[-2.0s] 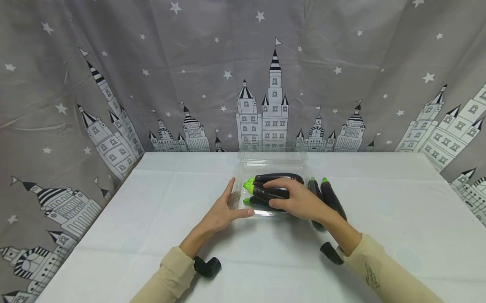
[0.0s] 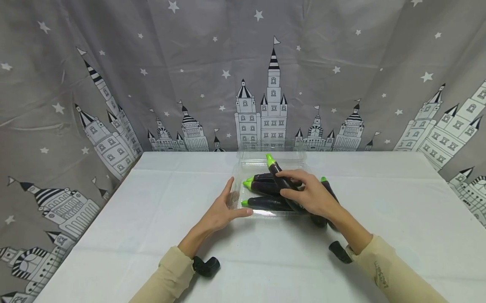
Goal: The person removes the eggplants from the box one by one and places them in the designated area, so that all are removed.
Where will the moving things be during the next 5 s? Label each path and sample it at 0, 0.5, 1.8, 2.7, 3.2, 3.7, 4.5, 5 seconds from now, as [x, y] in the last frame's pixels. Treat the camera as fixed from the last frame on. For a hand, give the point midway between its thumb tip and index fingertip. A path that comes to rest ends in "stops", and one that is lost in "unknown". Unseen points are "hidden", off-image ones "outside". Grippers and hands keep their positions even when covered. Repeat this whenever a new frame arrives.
dark purple eggplant with green stem: [286, 187] [291, 190] [303, 192] [331, 200] [344, 201] [351, 204] stops
right hand: [269, 183] [275, 184] [289, 184] [317, 188] [331, 190] [337, 192] [335, 195] [335, 197]

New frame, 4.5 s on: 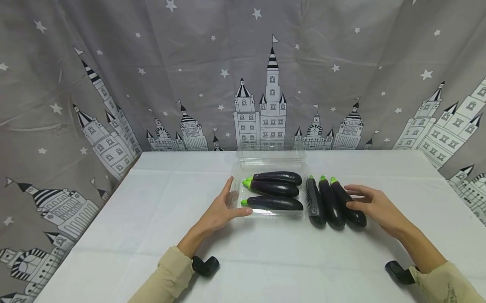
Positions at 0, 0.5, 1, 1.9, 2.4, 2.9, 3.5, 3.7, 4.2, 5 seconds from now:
right hand: [335, 194] [335, 196] [334, 199] [334, 197] [337, 194] [331, 191] [301, 191] [290, 193] [270, 197] [258, 199]

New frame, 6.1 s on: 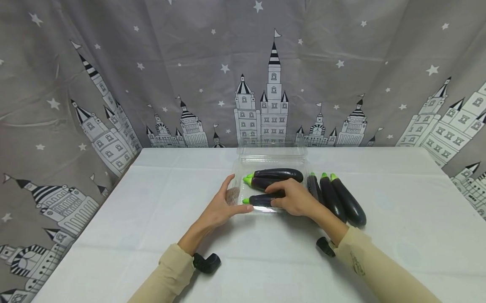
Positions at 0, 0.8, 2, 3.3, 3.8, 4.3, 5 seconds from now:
dark purple eggplant with green stem: [274, 200] [274, 195] [284, 181] [291, 177] [297, 186] [311, 189] [336, 198]
right hand: [259, 197] [260, 193] [267, 174] [281, 167] [287, 175] [299, 176] [325, 183]

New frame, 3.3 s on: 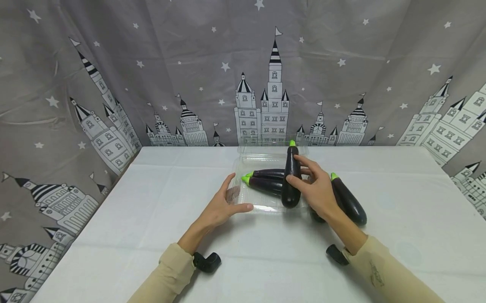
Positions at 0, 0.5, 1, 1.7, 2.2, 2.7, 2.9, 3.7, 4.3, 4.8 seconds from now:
dark purple eggplant with green stem: [292, 177] [298, 186] [312, 188] [337, 197] [354, 199] [367, 199] [370, 199] [373, 203] [369, 204] [367, 203]
right hand: [282, 166] [288, 174] [300, 175] [326, 183] [341, 184] [354, 184] [358, 184] [356, 188] [361, 188] [357, 192]

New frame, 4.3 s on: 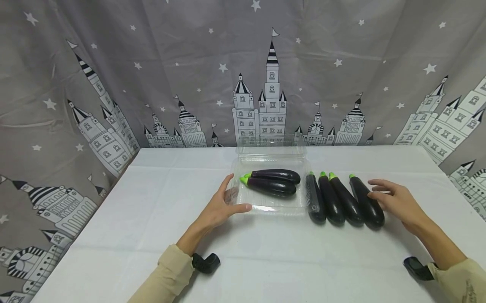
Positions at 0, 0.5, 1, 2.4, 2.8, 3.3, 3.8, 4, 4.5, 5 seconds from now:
right hand: [359, 187] [355, 191] [354, 191] [353, 190] [354, 189] [357, 186] [353, 182] [347, 181] [321, 180] [299, 183]

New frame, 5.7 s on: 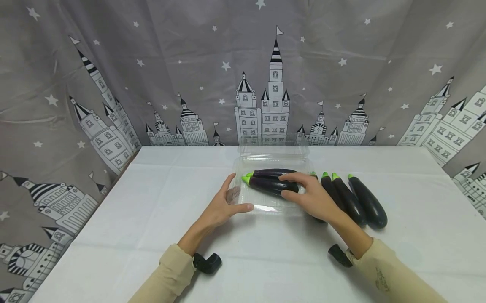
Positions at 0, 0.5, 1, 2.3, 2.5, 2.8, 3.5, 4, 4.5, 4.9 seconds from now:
dark purple eggplant with green stem: [272, 184] [272, 185] [270, 189] [270, 191] [270, 191] [269, 188] [272, 182] [276, 181] [279, 177] [282, 175]
right hand: [271, 185] [267, 181] [264, 186] [258, 191] [259, 190] [259, 185] [261, 179] [261, 179] [266, 173] [271, 168]

